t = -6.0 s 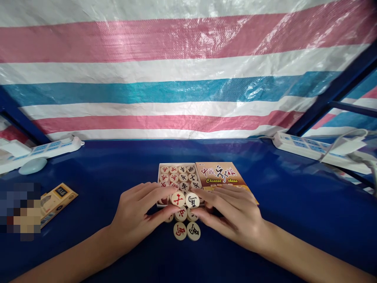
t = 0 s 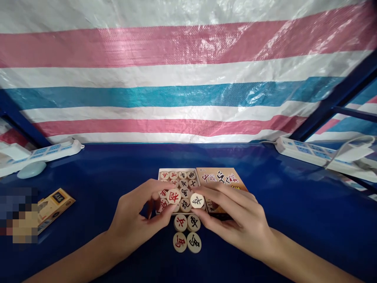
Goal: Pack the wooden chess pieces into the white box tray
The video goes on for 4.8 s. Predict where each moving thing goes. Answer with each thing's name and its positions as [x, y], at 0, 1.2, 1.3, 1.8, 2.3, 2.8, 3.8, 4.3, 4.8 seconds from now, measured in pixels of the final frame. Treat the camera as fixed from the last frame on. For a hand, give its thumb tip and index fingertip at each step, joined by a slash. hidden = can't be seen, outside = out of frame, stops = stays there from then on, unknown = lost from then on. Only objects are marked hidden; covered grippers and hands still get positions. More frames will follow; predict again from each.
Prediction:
wooden chess piece with red 相: [173, 197] [181, 215] [180, 212] [179, 206] [178, 205] [177, 206] [164, 183] stops
wooden chess piece with black 卒: [197, 200] [196, 214] [195, 211] [194, 206] [192, 207] [191, 208] [191, 178] hidden hidden
left hand: [170, 202]/[176, 188] [180, 226]/[179, 209] [180, 223]/[179, 208] [177, 216]/[178, 202] [176, 212]/[178, 197] [176, 213]/[178, 198] [160, 179]/[166, 175] [163, 187]/[171, 184] [165, 190]/[175, 184]
right hand: [199, 209]/[195, 192] [195, 226]/[193, 207] [195, 224]/[192, 206] [197, 218]/[191, 201] [197, 218]/[191, 200] [197, 220]/[191, 201] [202, 187]/[193, 177] [200, 198]/[185, 184] [200, 196]/[187, 184]

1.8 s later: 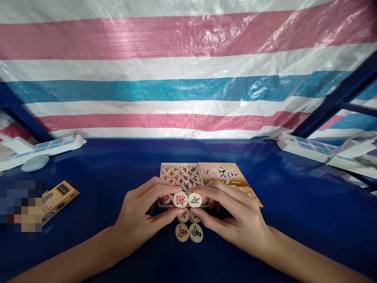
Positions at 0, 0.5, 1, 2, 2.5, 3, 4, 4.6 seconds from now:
wooden chess piece with red 相: [180, 200] [179, 198] [179, 199] [167, 176] stops
wooden chess piece with black 卒: [195, 200] [193, 201] [193, 201] [193, 173] hidden hidden [196, 177] [196, 177]
wooden chess piece with red 馬: [182, 233] [182, 233] [182, 233] [182, 233] [182, 233] [182, 233] [177, 248] [177, 248]
wooden chess piece with black 馬: [196, 233] [196, 233] [196, 233] [196, 233] [196, 233] [196, 233] [206, 250] hidden
left hand: [179, 207]/[180, 194] [179, 204]/[181, 189] [178, 204]/[180, 190] [162, 172]/[168, 169] [166, 180]/[173, 178] [167, 183]/[177, 177] [178, 255]/[179, 250] [174, 254]/[177, 240]
right hand: [199, 209]/[194, 192] [199, 210]/[193, 192] [199, 212]/[193, 193] [204, 180]/[195, 171] [201, 191]/[187, 178] [202, 189]/[189, 177] [215, 259]/[207, 251] unknown

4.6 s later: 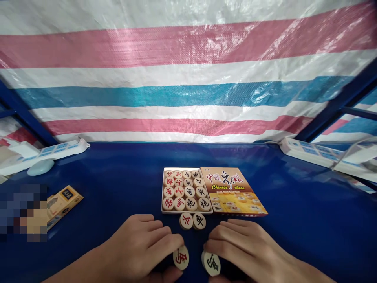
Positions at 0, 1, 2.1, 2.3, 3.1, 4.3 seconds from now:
wooden chess piece with red 馬: [181, 257] [182, 210] [184, 215] [184, 215] [181, 207] [181, 210]
wooden chess piece with black 馬: hidden [203, 212] [199, 216] [199, 218] [196, 213] [197, 217]
left hand: [178, 263]/[181, 248] [177, 213]/[184, 203] [185, 222]/[185, 208] [184, 223]/[185, 209] [183, 215]/[179, 202] [183, 219]/[179, 204]

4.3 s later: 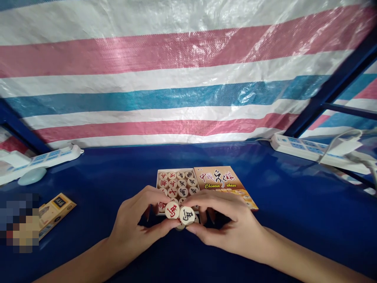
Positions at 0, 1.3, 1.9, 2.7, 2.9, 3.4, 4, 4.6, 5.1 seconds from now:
wooden chess piece with red 馬: [172, 210] [174, 217] [165, 184] [172, 182] stops
wooden chess piece with black 馬: [187, 215] [189, 217] [193, 183] [181, 182] stops
left hand: [175, 219]/[170, 203] [180, 230]/[174, 211] [167, 189]/[167, 180] [167, 188]/[177, 186] [165, 187]/[174, 184] [174, 231]/[165, 236] [176, 231]/[172, 224] [176, 231]/[175, 219] [174, 225]/[178, 212]
right hand: [192, 227]/[185, 206] [193, 232]/[191, 212] [196, 194]/[194, 180] [191, 192]/[179, 182] [193, 191]/[181, 180] [195, 227]/[196, 223] [191, 228]/[204, 229] [190, 233]/[204, 231] [192, 233]/[195, 219]

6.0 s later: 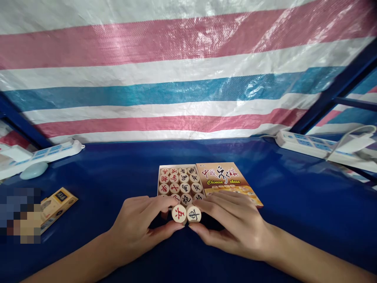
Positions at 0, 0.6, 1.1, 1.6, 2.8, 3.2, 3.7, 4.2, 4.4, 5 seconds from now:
wooden chess piece with red 兵: [179, 214] [181, 217] [180, 222] stops
left hand: [179, 222]/[178, 206] [179, 227]/[179, 211] [182, 234]/[180, 216] [182, 231]/[181, 212] [183, 235]/[182, 213] [183, 233]/[180, 210] [181, 234]/[180, 214] [181, 234]/[179, 212] [181, 234]/[180, 213] [182, 237]/[179, 216]
right hand: [197, 224]/[194, 207] [197, 225]/[196, 209] [197, 227]/[195, 209] [197, 228]/[196, 210] [196, 230]/[196, 210] [196, 229]/[195, 210] [196, 229]/[194, 209] [196, 229]/[195, 209] [196, 231]/[196, 211] [196, 233]/[195, 211]

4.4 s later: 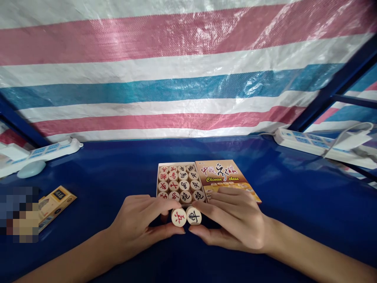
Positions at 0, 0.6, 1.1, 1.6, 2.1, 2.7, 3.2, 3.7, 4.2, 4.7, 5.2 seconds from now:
wooden chess piece with red 兵: [179, 217] [179, 217] [179, 219] [178, 220] [177, 220] [178, 218] [177, 219] [178, 212] [160, 163] [163, 169] [163, 169]
wooden chess piece with black 車: [194, 216] [193, 217] [194, 218] [193, 219] [192, 219] [193, 220] [193, 217] [193, 212] [200, 159] [189, 167] [189, 167]
left hand: [180, 230]/[179, 210] [181, 234]/[178, 212] [182, 236]/[179, 213] [183, 236]/[178, 214] [183, 237]/[178, 214] [182, 235]/[178, 214] [183, 234]/[178, 212] [179, 226]/[178, 204] [162, 169]/[163, 161] [160, 166]/[166, 160] [164, 200]/[175, 196]
right hand: [195, 227]/[195, 207] [195, 229]/[194, 207] [195, 229]/[194, 207] [195, 231]/[194, 210] [196, 231]/[191, 208] [195, 231]/[193, 209] [196, 229]/[194, 207] [195, 223]/[193, 203] [204, 167]/[203, 159] [196, 170]/[192, 160] [202, 183]/[192, 171]

